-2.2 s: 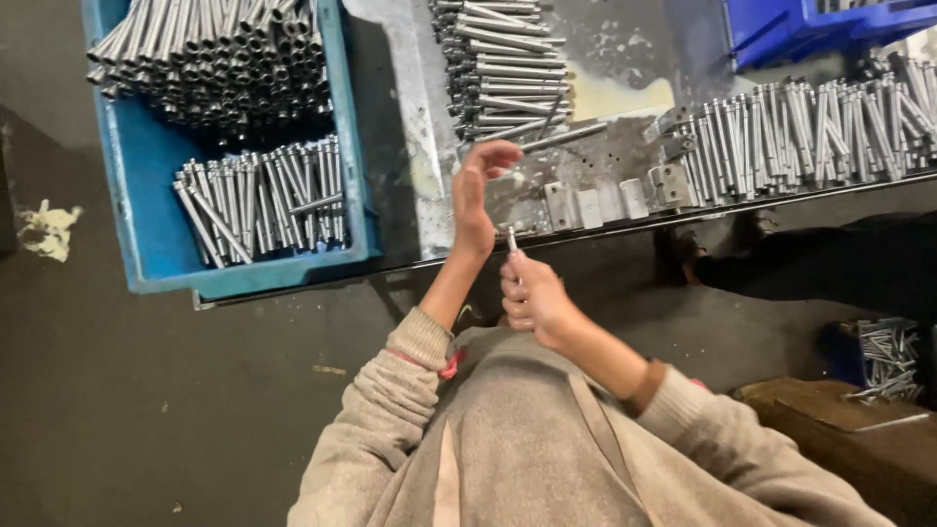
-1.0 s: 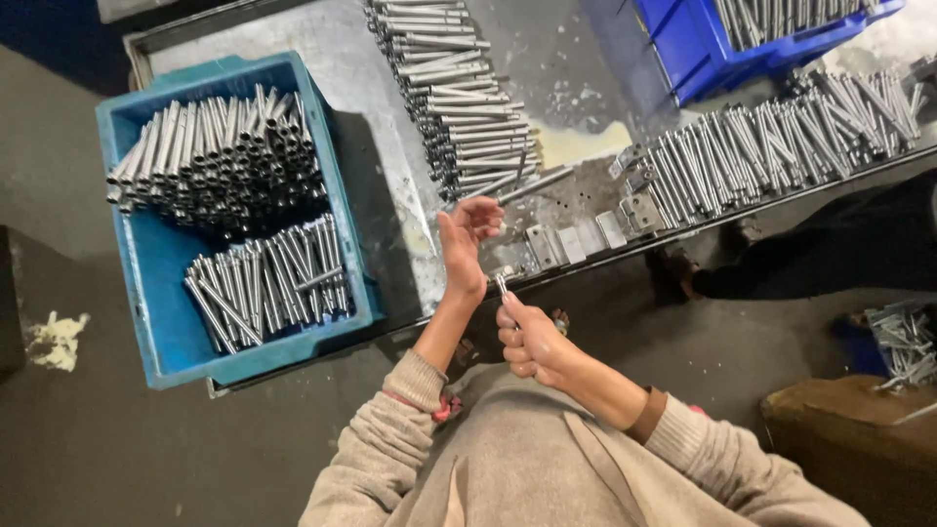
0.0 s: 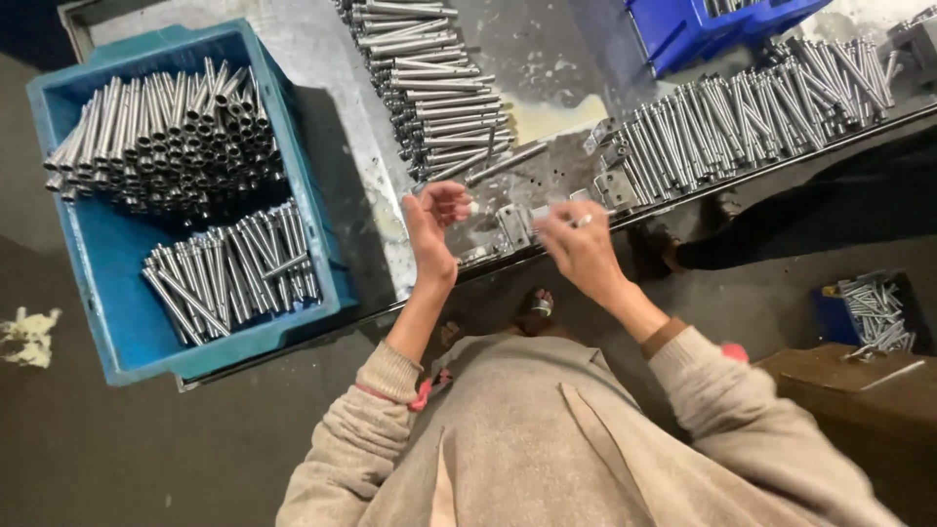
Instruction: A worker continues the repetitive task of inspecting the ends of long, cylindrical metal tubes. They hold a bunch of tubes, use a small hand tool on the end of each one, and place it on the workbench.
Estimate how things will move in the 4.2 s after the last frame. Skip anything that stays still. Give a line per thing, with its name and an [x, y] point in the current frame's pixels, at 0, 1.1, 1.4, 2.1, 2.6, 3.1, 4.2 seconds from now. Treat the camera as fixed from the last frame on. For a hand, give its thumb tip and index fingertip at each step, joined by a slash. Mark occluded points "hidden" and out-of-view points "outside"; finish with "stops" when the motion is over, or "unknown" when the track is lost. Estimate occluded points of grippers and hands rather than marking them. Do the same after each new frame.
bundle of steel tubes: [199, 287] [199, 287] [199, 287] [199, 287] [310, 275] [301, 268] [533, 186]
left hand: [402, 200]/[461, 191] [245, 235]/[143, 267] [283, 250]/[185, 262] [353, 273]/[251, 226] [343, 248]/[270, 241] [313, 248]/[283, 236] [538, 190]/[505, 151]
right hand: [538, 232]/[537, 225] [680, 138]/[681, 111] [694, 147]/[682, 140] [652, 183]/[639, 181] [616, 197]/[603, 191] [594, 203]/[578, 203] [577, 163]/[574, 171]

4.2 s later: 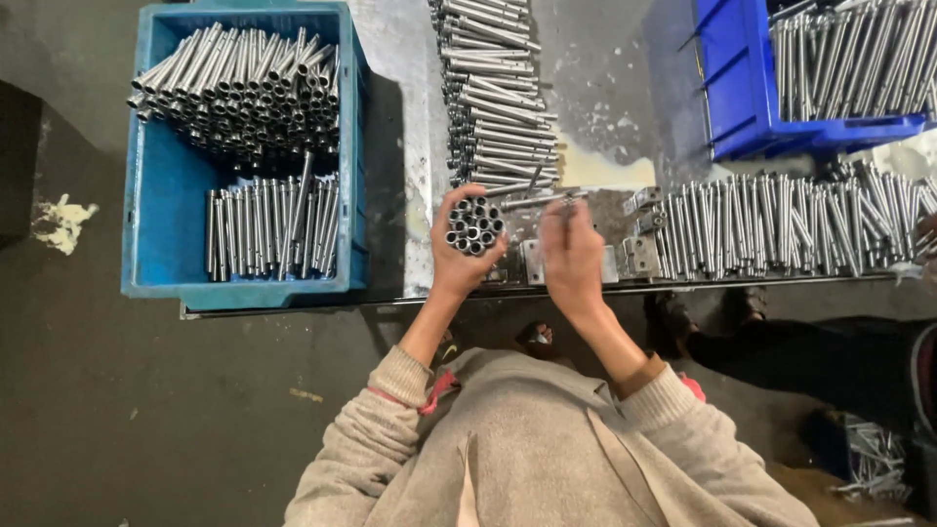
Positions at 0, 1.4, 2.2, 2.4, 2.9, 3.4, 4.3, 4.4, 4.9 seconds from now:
bundle of steel tubes: [474, 225] [484, 262] [562, 251] [539, 261] [478, 253] [459, 229] [463, 243] [459, 246] [480, 233]
steel tube: [567, 217] [565, 306] hidden hidden hidden hidden hidden hidden hidden
steel tube: hidden hidden hidden hidden hidden [512, 302] [481, 342] [532, 320] [574, 259]
left hand: [503, 229]/[478, 184] [510, 235]/[483, 197] [505, 237]/[476, 198] [508, 246]/[477, 207] [514, 239]/[492, 203] [512, 217]/[482, 189] [503, 230]/[482, 209] [507, 239]/[486, 216] [486, 235]/[469, 225]
right hand: [549, 215]/[547, 222] [553, 319]/[548, 308] [766, 213]/[824, 195] [727, 223]/[753, 199] [524, 239]/[514, 226] [516, 306]/[500, 319] [488, 347]/[475, 337] [540, 335]/[529, 319] [546, 281]/[551, 275]

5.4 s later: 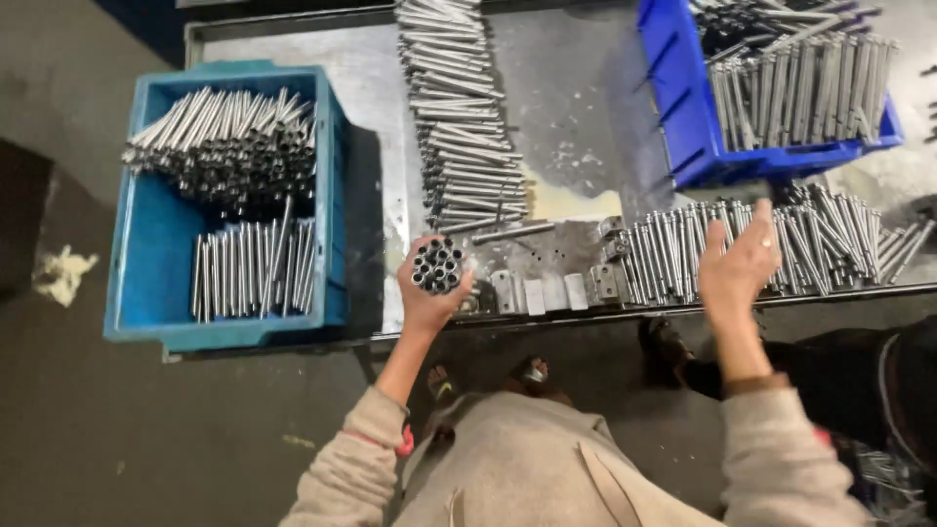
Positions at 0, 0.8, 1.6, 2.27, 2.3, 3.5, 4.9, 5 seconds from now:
bundle of steel tubes: [436, 268] [445, 248] [439, 260] [439, 277] [443, 272] [449, 258] [405, 277] [407, 278]
steel tube: hidden [476, 339] [528, 306] hidden hidden hidden hidden hidden
steel tube: hidden hidden hidden hidden hidden [471, 350] [582, 315] [704, 256]
left hand: [468, 267]/[450, 243] [478, 249]/[456, 231] [465, 253]/[446, 234] [472, 265]/[453, 253] [476, 268]/[456, 256] [488, 262]/[465, 240] [450, 270]/[432, 267] [453, 271]/[432, 266]
right hand: [716, 220]/[769, 202] [475, 311]/[466, 335] [517, 313]/[516, 308] [692, 216]/[740, 197] [691, 216]/[738, 196] [468, 311]/[459, 336] [553, 318]/[561, 303] [683, 242]/[681, 235]

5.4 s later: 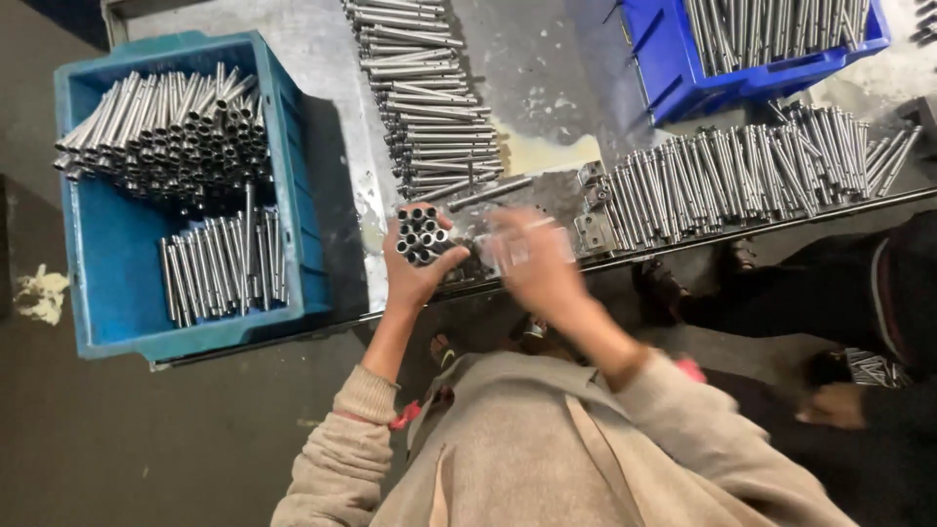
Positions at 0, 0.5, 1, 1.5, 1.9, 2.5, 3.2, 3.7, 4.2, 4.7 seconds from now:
bundle of steel tubes: [422, 236] [415, 224] [416, 222] [416, 216] [415, 211] [429, 213] [439, 191] [436, 194] [426, 205] [406, 210]
steel tube: hidden [462, 301] [456, 312] [539, 240] [533, 261] hidden hidden hidden hidden hidden
steel tube: hidden hidden hidden hidden hidden hidden [482, 298] [470, 294] [539, 228] [656, 177]
left hand: [467, 247]/[435, 219] [453, 215]/[440, 207] [451, 219]/[440, 210] [445, 220]/[433, 214] [457, 220]/[446, 216] [466, 218]/[440, 193] [467, 187]/[451, 179] [477, 190]/[445, 171] [460, 201]/[440, 177] [441, 202]/[425, 195]
right hand: [487, 241]/[482, 222] [463, 296]/[454, 318] [454, 287]/[449, 319] [517, 247]/[515, 243] [512, 270]/[515, 264] [467, 235]/[461, 203] [473, 262]/[459, 281] [462, 256]/[457, 285] [516, 248]/[517, 238] [637, 164]/[637, 163]

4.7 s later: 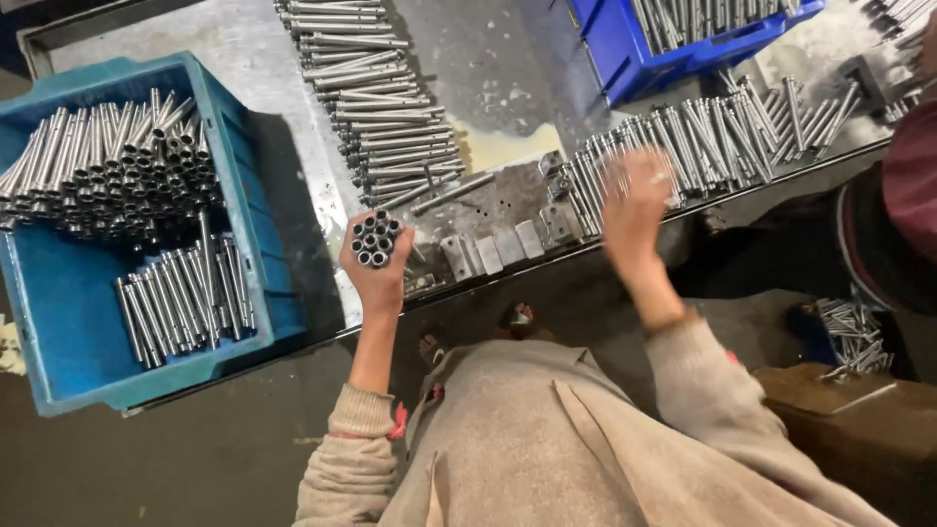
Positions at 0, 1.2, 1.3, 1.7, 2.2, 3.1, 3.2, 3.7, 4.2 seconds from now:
bundle of steel tubes: [375, 240] [394, 219] [395, 217] [391, 217] [380, 244] [379, 230] [383, 226] [374, 222] [387, 229]
steel tube: hidden [452, 310] [451, 307] [448, 311] [517, 154] hidden hidden hidden hidden
steel tube: hidden hidden hidden hidden hidden [441, 211] [452, 238] [435, 312] [506, 234]
left hand: [411, 227]/[394, 222] [428, 202]/[414, 194] [428, 202]/[416, 191] [423, 201]/[414, 191] [410, 217]/[402, 216] [411, 212]/[402, 205] [416, 208]/[406, 201] [405, 205]/[397, 199] [423, 220]/[413, 214]
right hand: [608, 164]/[609, 164] [440, 267]/[439, 298] [440, 269]/[437, 297] [436, 275]/[433, 299] [495, 169]/[500, 162] [441, 221]/[435, 227] [456, 248]/[447, 267] [425, 283]/[425, 310] [491, 240]/[484, 227]

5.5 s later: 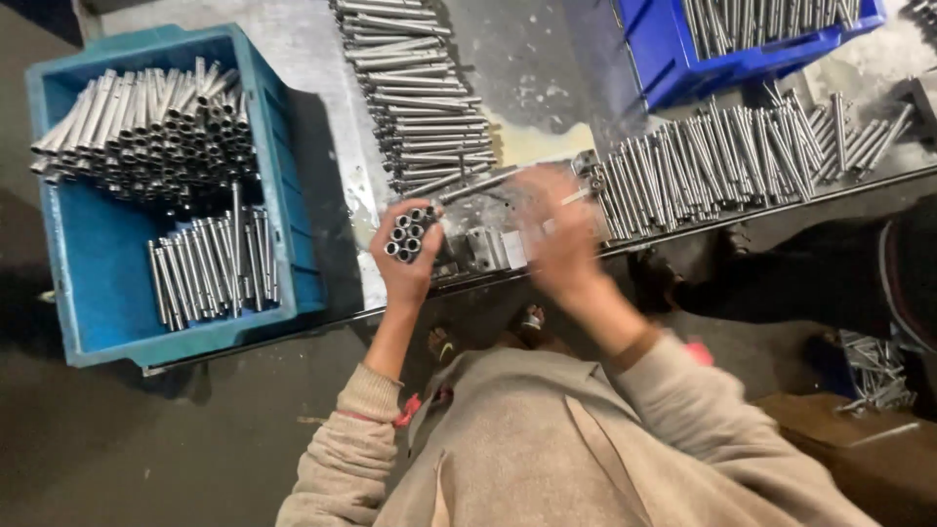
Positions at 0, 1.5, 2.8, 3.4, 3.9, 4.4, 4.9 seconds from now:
bundle of steel tubes: [410, 234] [392, 229] [382, 213] [384, 219] [379, 226] [369, 211] [404, 219]
steel tube: hidden hidden [442, 303] [437, 309] [498, 237] [535, 254] hidden
left hand: [439, 221]/[426, 204] [419, 218]/[422, 211] [404, 192]/[411, 184] [409, 205]/[412, 191] [407, 208]/[409, 196] [391, 195]/[398, 185] [433, 208]/[426, 186]
right hand: [511, 207]/[511, 182] [486, 258]/[488, 251] [437, 268]/[427, 293] [427, 268]/[428, 301] [488, 245]/[484, 238] [504, 262]/[504, 256] [461, 222]/[456, 202]

